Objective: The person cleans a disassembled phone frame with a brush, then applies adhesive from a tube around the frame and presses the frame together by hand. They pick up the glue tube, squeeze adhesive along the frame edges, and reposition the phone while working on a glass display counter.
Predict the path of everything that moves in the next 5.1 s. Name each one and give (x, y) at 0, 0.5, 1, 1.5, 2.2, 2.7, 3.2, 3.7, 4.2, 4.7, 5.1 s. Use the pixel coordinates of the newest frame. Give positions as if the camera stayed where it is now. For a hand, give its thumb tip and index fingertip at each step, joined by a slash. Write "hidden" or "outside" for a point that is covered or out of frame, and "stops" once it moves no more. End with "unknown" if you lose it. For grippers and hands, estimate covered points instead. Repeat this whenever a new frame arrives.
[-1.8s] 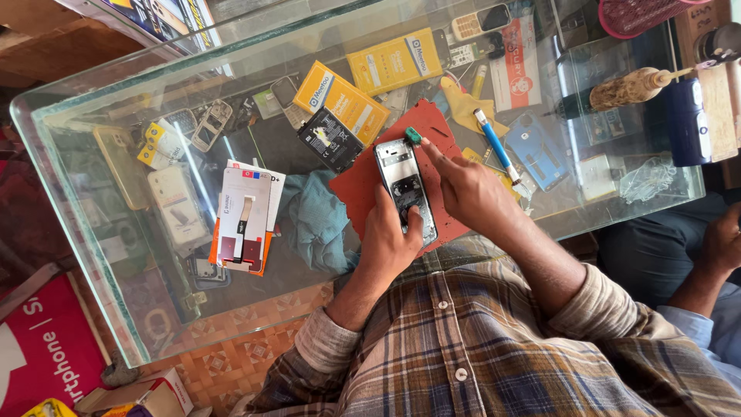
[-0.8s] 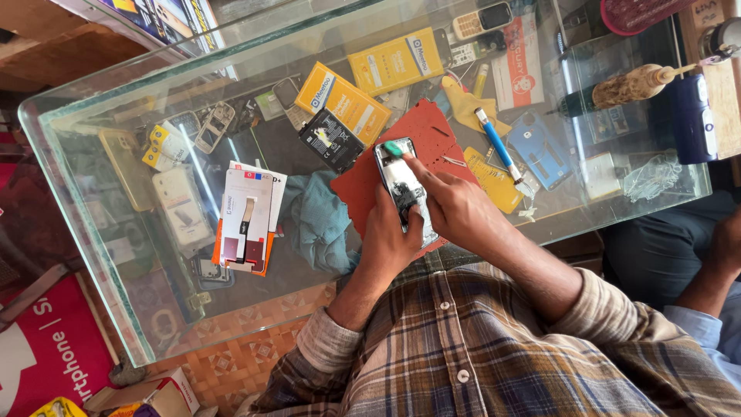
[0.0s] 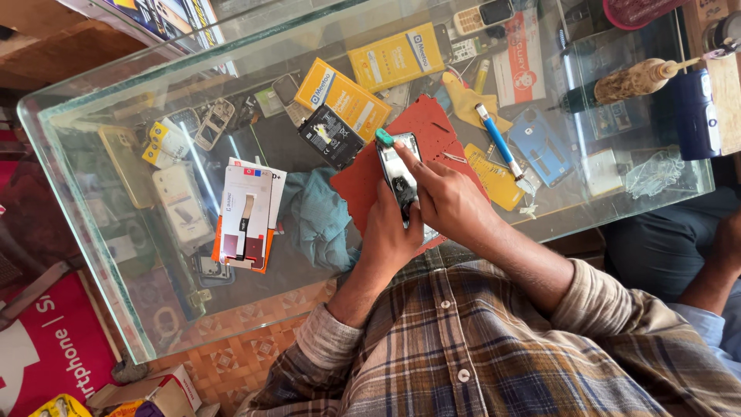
disassembled phone frame: (404, 185) (406, 188) (409, 187) (408, 186) (386, 175) (385, 175) (403, 190) (366, 227) (402, 200) stops
green toothbrush: (388, 141) (401, 142) (426, 148) (429, 169) (427, 235) (435, 224) (496, 199) (502, 169) (412, 155) stops
left hand: (417, 204)/(400, 185) (418, 203)/(394, 180) (421, 202)/(403, 189) (417, 202)/(397, 179) (404, 198)/(383, 187) (405, 196)/(383, 190) (406, 224)/(385, 172) (364, 197)/(348, 170) (390, 161)/(377, 154) stops
right hand: (424, 190)/(402, 146) (433, 192)/(414, 145) (454, 189)/(435, 145) (464, 215)/(442, 168) (470, 269)/(443, 227) (464, 265)/(437, 224) (509, 225)/(499, 184) (510, 196)/(502, 155) (440, 192)/(423, 153) (436, 184)/(415, 147) (435, 186)/(415, 152)

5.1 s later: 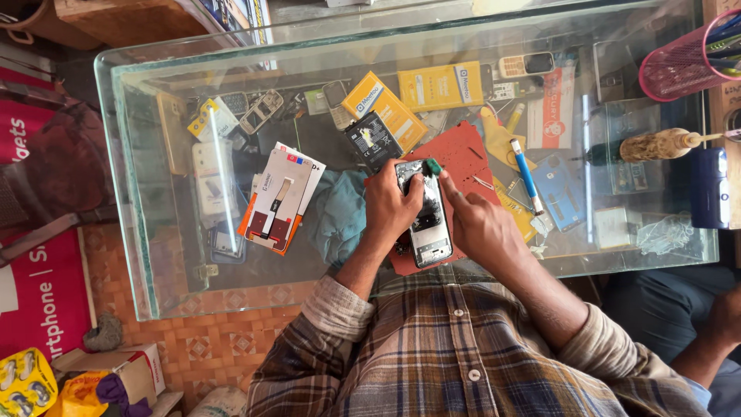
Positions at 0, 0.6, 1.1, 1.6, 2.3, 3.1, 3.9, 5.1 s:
green toothbrush: (437, 170) (437, 165) (440, 162) (438, 161) (458, 255) (422, 283) (450, 211) (468, 208)
right hand: (454, 207)/(442, 172) (452, 205)/(442, 167) (457, 202)/(443, 166) (452, 200)/(443, 163) (494, 290)/(468, 252) (466, 313)/(444, 268) (479, 255)/(458, 215) (456, 231)/(459, 222)

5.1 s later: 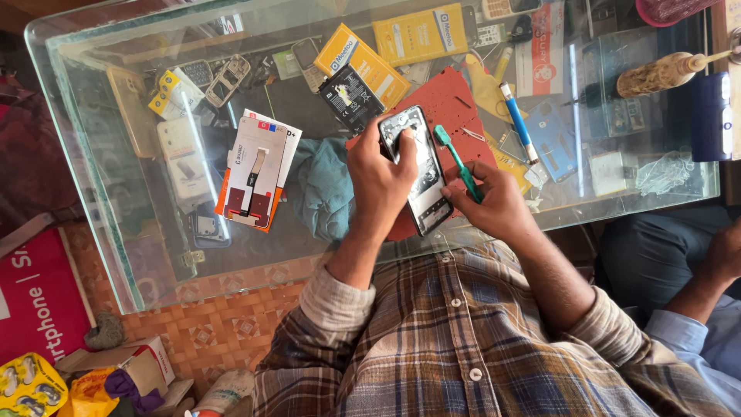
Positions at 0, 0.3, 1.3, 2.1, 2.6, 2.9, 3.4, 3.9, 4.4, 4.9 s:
disassembled phone frame: (417, 169) (418, 165) (428, 147) (407, 159) (405, 157) (398, 155) (415, 172) (410, 176) (388, 189) (388, 188)
green toothbrush: (461, 166) (465, 156) (475, 150) (469, 154) (523, 118) (523, 124) (523, 115) (494, 118) (493, 127) (520, 107)
blue pen-shaped tool: (519, 122) (519, 122) (519, 122) (519, 122) (513, 120) (513, 120) (514, 117) (489, 129) (489, 145) (510, 118)
left hand: (406, 130)/(397, 119) (413, 127)/(400, 112) (415, 123)/(403, 107) (397, 123)/(388, 113) (399, 135)/(371, 103) (379, 131)/(372, 103) (402, 154)/(388, 129) (397, 171)/(384, 136) (388, 187)/(377, 155) (386, 203)/(384, 169)
right hand: (450, 191)/(452, 182) (451, 186)/(452, 183) (465, 167)/(466, 171) (460, 173)/(470, 175) (515, 146)/(535, 111) (522, 149)/(532, 119) (524, 145)/(526, 115) (494, 156)/(501, 122) (490, 166)/(501, 144) (516, 139)/(524, 120)

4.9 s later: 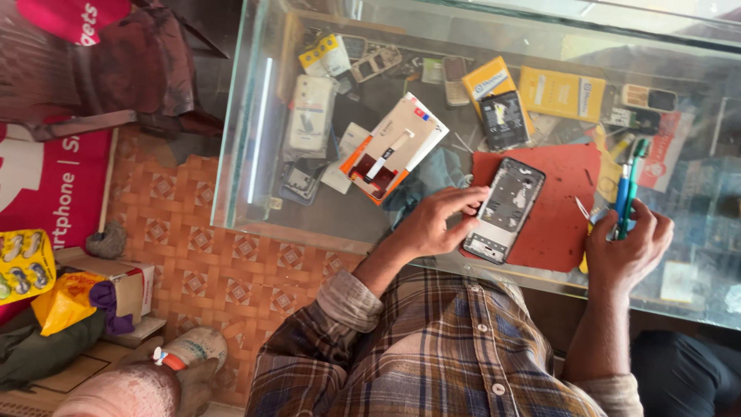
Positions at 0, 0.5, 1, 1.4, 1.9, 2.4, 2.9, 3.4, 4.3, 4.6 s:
disassembled phone frame: (505, 210) (506, 212) (504, 205) (504, 205) (504, 205) (479, 188) (462, 172) (489, 185) (539, 210) (539, 210)
green toothbrush: (632, 189) (629, 188) (628, 189) (627, 194) (576, 183) (552, 186) (637, 192) (661, 202) (643, 205) (666, 206)
blue pen-shaped tool: (622, 195) (619, 197) (619, 196) (618, 198) (560, 194) (536, 195) (619, 214) (647, 215) (632, 214) (653, 214)
left hand: (477, 224)/(487, 193) (481, 252)/(491, 215) (362, 286)/(369, 289) (364, 243)/(365, 226) (436, 261)/(424, 255) (452, 217)/(427, 163) (434, 199)/(408, 160) (458, 214)/(440, 171) (487, 229)/(469, 183) (396, 179)/(356, 132)
right hand: (615, 216)/(632, 202) (616, 216)/(633, 202) (616, 222)/(633, 205) (611, 225)/(624, 210) (545, 216)/(565, 206) (518, 214)/(535, 211) (595, 231)/(615, 229) (630, 232)/(643, 232) (605, 231)/(627, 230) (610, 223)/(641, 216)

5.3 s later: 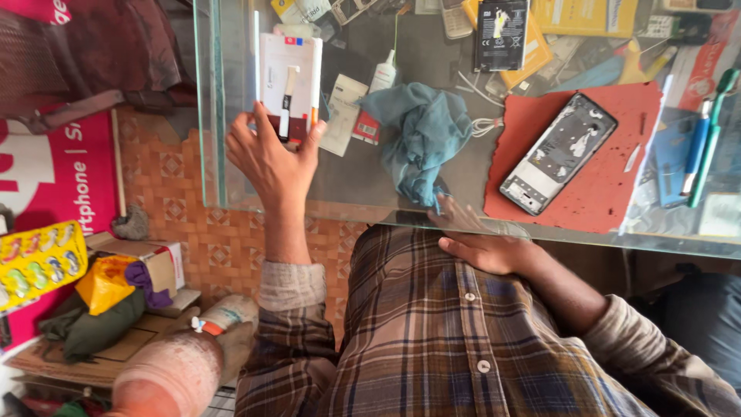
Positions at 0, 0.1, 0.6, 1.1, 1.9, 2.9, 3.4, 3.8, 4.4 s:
disassembled phone frame: (558, 154) (558, 154) (558, 154) (558, 154) (558, 154) (563, 155) (548, 162) (514, 167) (489, 181)
replacement screen on white-orange box: (288, 87) (297, 91) (311, 103) (308, 105) (335, 127) stops
red and white glue tube: (375, 102) (375, 102) (375, 102) (392, 122) (578, 280) (675, 194) outside outside outside
teal rag: (420, 133) (420, 133) (456, 103) (462, 104) stops
left hand: (325, 122)/(257, 102) (333, 131)/(263, 106) (340, 143)/(279, 110) (335, 148)/(280, 112) (525, 245)/(537, 194) (544, 175)/(530, 132) (566, 159)/(542, 107) (528, 131)/(525, 108) (489, 136)/(491, 133)
right hand: (438, 243)/(428, 209) (424, 227)/(411, 190) (366, 127)/(375, 104) (383, 148)/(391, 112) (596, 300)/(561, 260) (652, 227)/(668, 181) (666, 192)/(707, 154) (712, 192)/(714, 189) (589, 142)/(608, 104)

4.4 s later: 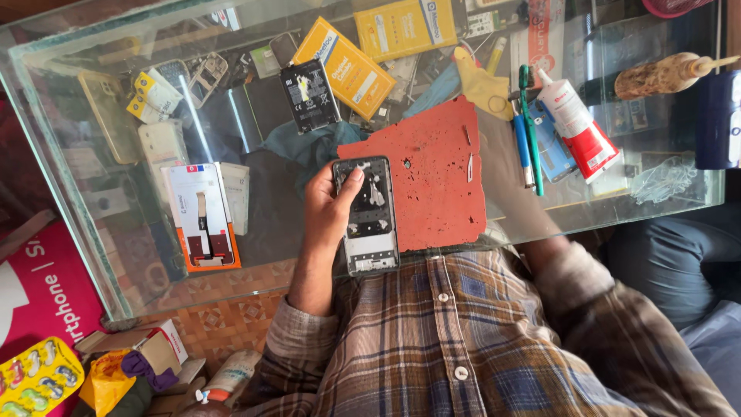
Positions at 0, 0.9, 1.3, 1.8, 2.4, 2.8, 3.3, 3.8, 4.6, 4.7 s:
disassembled phone frame: (368, 215) (368, 211) (379, 211) (393, 209) stops
small yellow cloth: (483, 86) (497, 163) (521, 256) (425, 178) (407, 172) (408, 175) (412, 178) (418, 181) (412, 172) (402, 168)
left hand: (358, 173)/(362, 168) (357, 168)/(361, 161) (377, 168)/(378, 162) (397, 163)/(395, 160) (398, 163)/(396, 159) (398, 165)/(396, 160) (399, 164)/(397, 160) (399, 165)/(397, 159) (398, 174)/(396, 161) (398, 174)/(396, 159)
right hand: (457, 146)/(457, 109) (497, 168)/(495, 142) (525, 276)/(523, 263) (420, 171)/(424, 159) (415, 177)/(407, 160) (413, 174)/(406, 159) (412, 173)/(407, 160) (414, 176)/(411, 160) (413, 174)/(406, 156) (407, 172)/(399, 155)

